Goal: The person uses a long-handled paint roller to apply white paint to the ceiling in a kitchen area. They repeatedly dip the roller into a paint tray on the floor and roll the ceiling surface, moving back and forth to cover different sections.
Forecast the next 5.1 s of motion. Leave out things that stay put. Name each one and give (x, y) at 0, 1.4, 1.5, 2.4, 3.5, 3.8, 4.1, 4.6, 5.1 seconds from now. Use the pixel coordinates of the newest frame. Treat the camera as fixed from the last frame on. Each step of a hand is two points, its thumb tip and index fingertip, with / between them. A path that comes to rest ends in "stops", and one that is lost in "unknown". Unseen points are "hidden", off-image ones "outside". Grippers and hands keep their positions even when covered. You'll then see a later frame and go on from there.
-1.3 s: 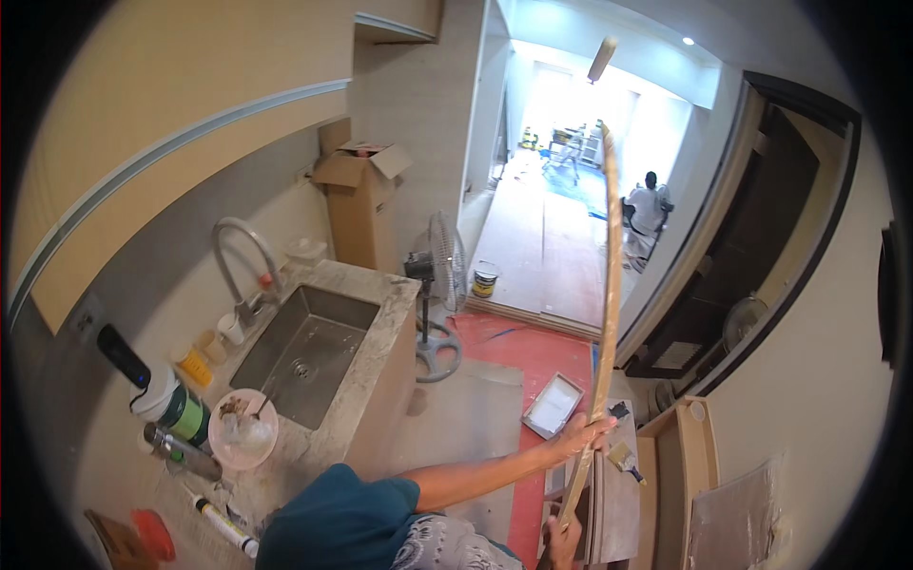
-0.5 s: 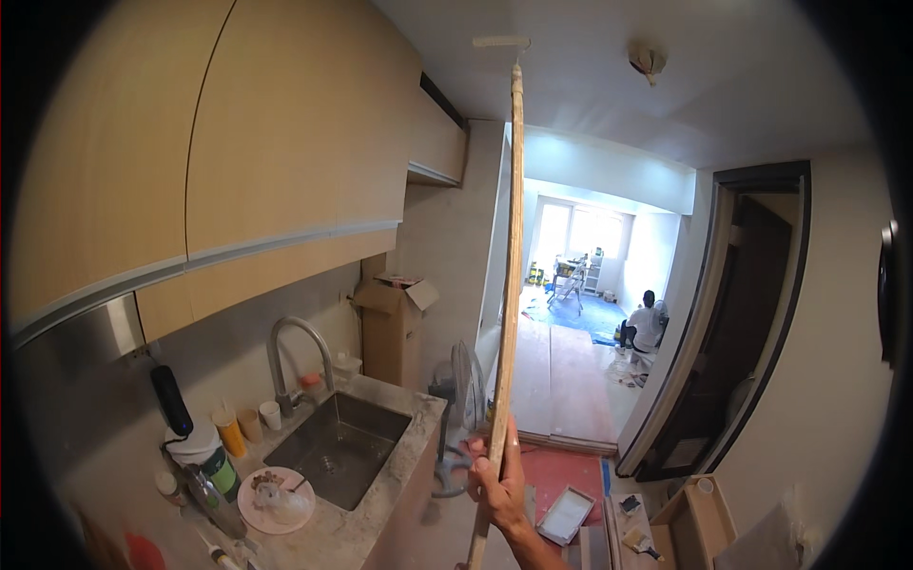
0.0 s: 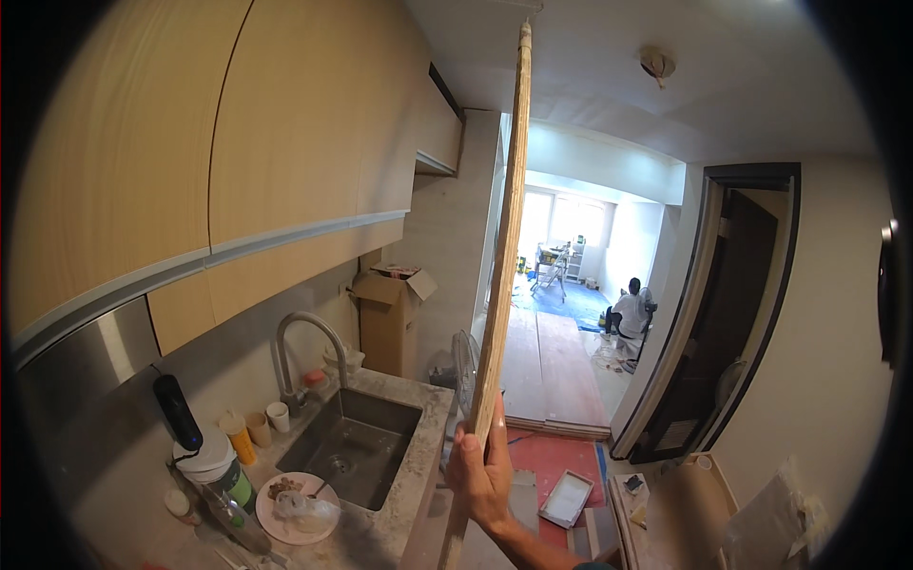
paint roller on long wooden pole: (504, 278) (477, 370) (473, 402) (500, 284) (469, 242) (477, 222) (461, 248) (423, 298) (427, 291)
left hand: outside (457, 504)/(451, 503) (462, 532)/(452, 526) outside (417, 468)/(418, 485) (436, 409)/(439, 429) (412, 490)/(419, 492) outside outside
right hand: (465, 439)/(496, 393) (491, 283)/(484, 298) (491, 299)/(480, 312) (427, 507)/(450, 450) (459, 252)/(455, 260) (472, 219)/(469, 228) (449, 263)/(446, 268) (364, 433)/(400, 378) (340, 500)/(381, 441)

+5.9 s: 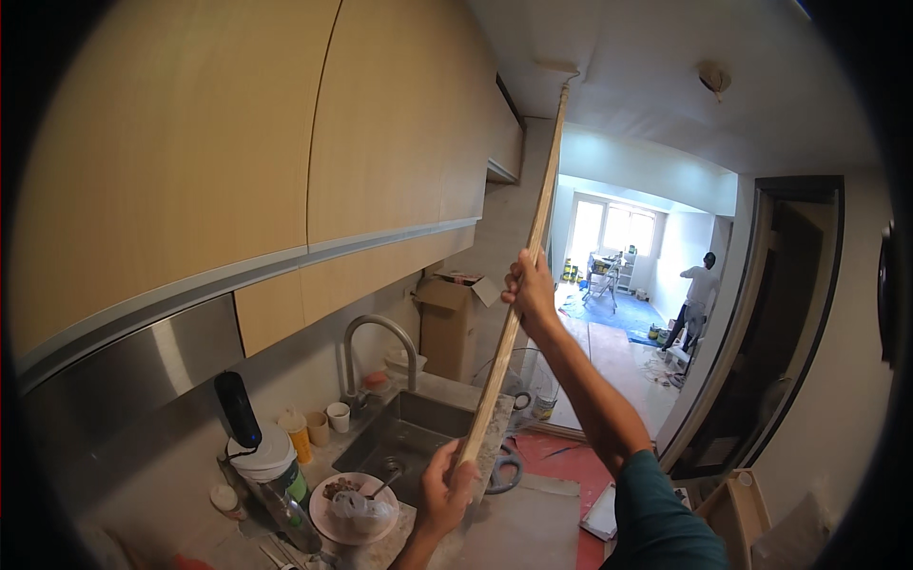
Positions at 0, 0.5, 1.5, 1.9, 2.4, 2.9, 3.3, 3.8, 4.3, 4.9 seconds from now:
paint roller on long wooden pole: (535, 245) (548, 233) (523, 315) (585, 322) (605, 327) (621, 267) (625, 249) (633, 251) (640, 325) (647, 342)
left hand: (470, 462)/(469, 443) (497, 445)/(486, 420) outside outside outside (591, 497)/(579, 481) (618, 443)/(603, 428) (625, 452)/(610, 437) outside outside
right hand: (521, 250)/(520, 258) (534, 236)/(533, 242) (462, 539)/(489, 477) (517, 542)/(545, 482) (585, 418)/(591, 381) (613, 266)/(610, 277) (618, 241)/(614, 252) (627, 241)/(623, 252) (631, 392)/(621, 396) (606, 538)/(621, 478)

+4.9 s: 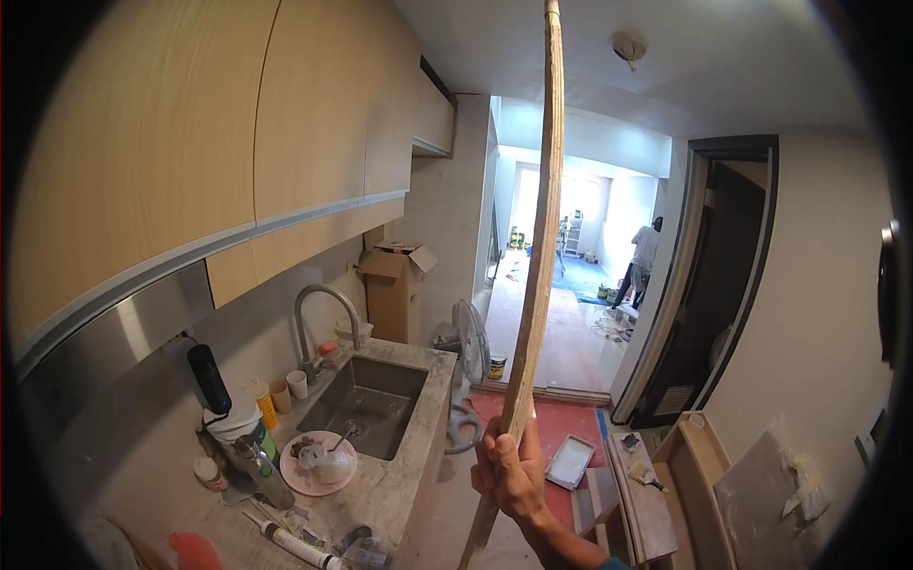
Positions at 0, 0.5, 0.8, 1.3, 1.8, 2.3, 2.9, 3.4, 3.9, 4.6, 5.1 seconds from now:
paint roller on long wooden pole: (539, 278) (522, 279) (465, 278) (470, 281) (517, 278) (588, 293) (593, 277) (599, 295) (594, 385) (587, 500) (578, 491)
left hand: outside/(439, 555) outside/(458, 551) (422, 557)/(422, 553) outside outside outside/(501, 568) (499, 569)/(499, 559) outside/(505, 554) (505, 561)/(506, 556) (543, 490)/(541, 494) (483, 485)/(478, 487)
right hand: (499, 434)/(515, 387) (495, 376)/(499, 349) (443, 359)/(455, 326) (426, 425)/(449, 378) (481, 412)/(499, 372) (569, 412)/(557, 408) (568, 421)/(558, 409) (566, 424)/(559, 426) (586, 503)/(587, 503) (581, 552)/(582, 556) (572, 519)/(572, 522)

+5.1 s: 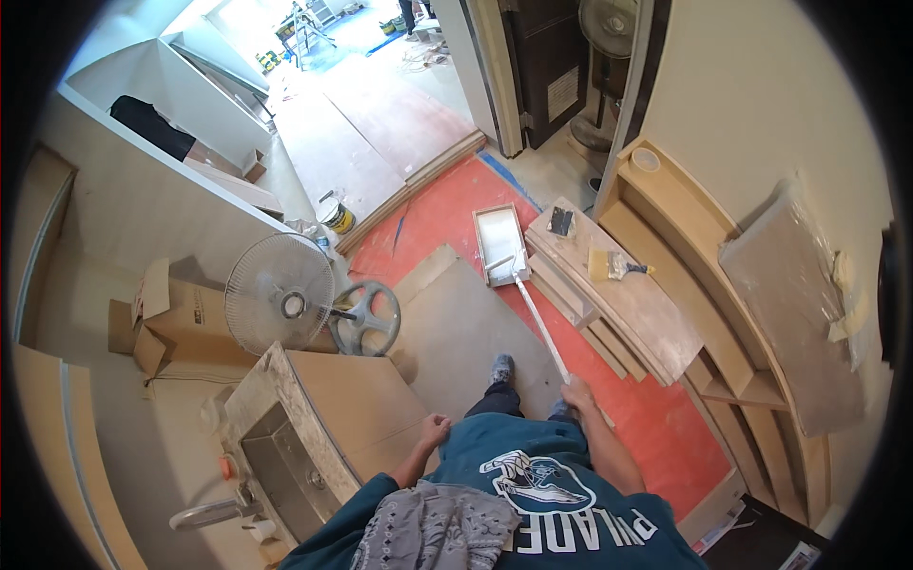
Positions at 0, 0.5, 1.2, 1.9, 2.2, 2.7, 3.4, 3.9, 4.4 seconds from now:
paint roller on long wooden pole: (546, 339) (540, 335) (533, 316) (506, 310) (503, 310) (503, 317) (507, 335) (528, 336) (519, 291)
left hand: (449, 415)/(448, 416) (418, 359)/(421, 361) (241, 306)/(246, 307) (253, 288)/(256, 294) (255, 279)/(252, 287) (252, 278)/(254, 285) (340, 299)/(337, 293) (389, 368)/(388, 367) (387, 394)/(385, 394)
right hand: (567, 387)/(569, 380) (560, 406)/(565, 388) (572, 396)/(576, 379) (539, 399)/(548, 377) (537, 401)/(546, 378) (525, 406)/(535, 384) (523, 416)/(533, 397) (548, 413)/(557, 391) (534, 343)/(539, 324)

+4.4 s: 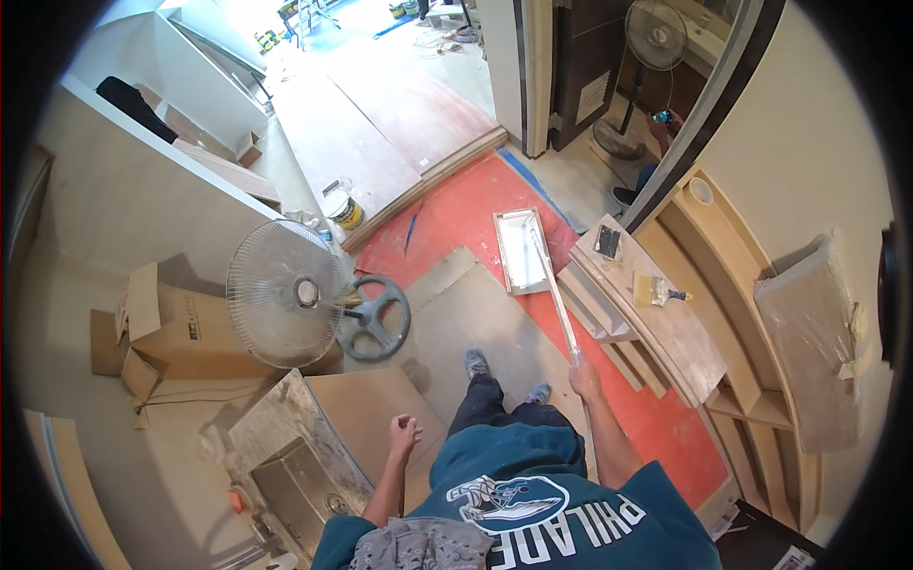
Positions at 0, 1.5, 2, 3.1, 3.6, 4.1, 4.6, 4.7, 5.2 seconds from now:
paint roller on long wooden pole: (562, 313) (572, 361) (577, 371) (560, 361) (561, 360) (564, 375) (560, 386) (559, 375) (557, 375)
left hand: (414, 420)/(410, 418) (448, 411)/(443, 409) (455, 400)/(449, 396) (442, 419)/(438, 417) (447, 416)/(443, 415) (440, 401)/(437, 400) (427, 405)/(427, 403) stops
right hand: (575, 369)/(579, 348) (585, 431)/(590, 403) (594, 454)/(599, 423) (576, 429)/(587, 401) (576, 427)/(586, 400) (570, 426)/(576, 398) (580, 464)/(592, 435) (576, 452)/(588, 423) (574, 454)/(583, 428)

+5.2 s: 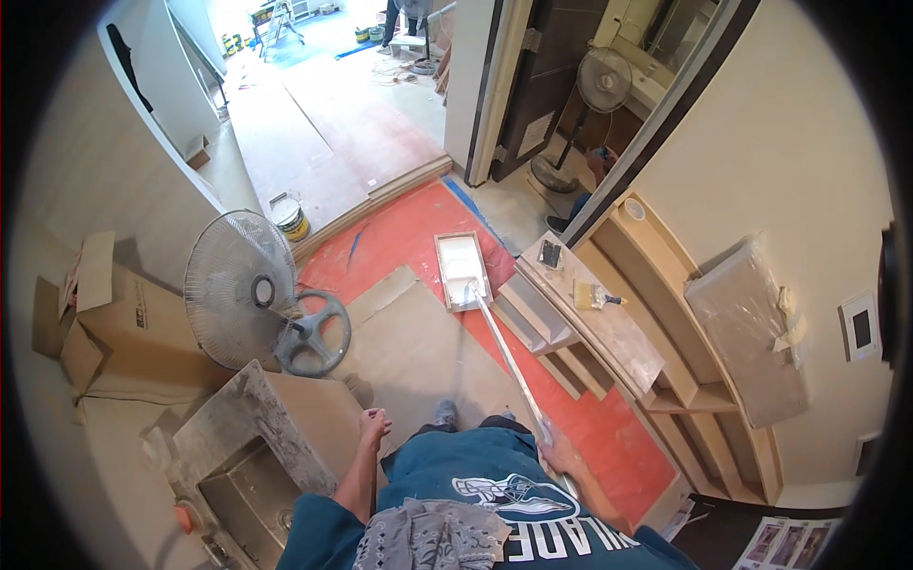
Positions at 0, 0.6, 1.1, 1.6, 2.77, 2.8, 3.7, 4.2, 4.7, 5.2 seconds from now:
paint roller on long wooden pole: (514, 368) (510, 356) (514, 365) (512, 353) (521, 381) (521, 381) (529, 390) (549, 373) (483, 236) (351, 542)
left hand: (382, 409)/(379, 409) (383, 416)/(380, 416) (388, 420)/(384, 420) (399, 417)/(394, 418) (469, 398)/(466, 395) (472, 398)/(468, 395) (527, 412)/(522, 415) (565, 378)/(558, 388) (579, 333)/(578, 327) (541, 518)/(532, 496)
right hand: (539, 440)/(543, 416) (536, 418)/(538, 395) (543, 436)/(545, 414) (541, 425)/(543, 403) (558, 472)/(557, 446) (559, 478)/(558, 451) (573, 496)/(573, 472) (633, 483)/(635, 464) (630, 411)/(618, 387) (540, 526)/(532, 511)

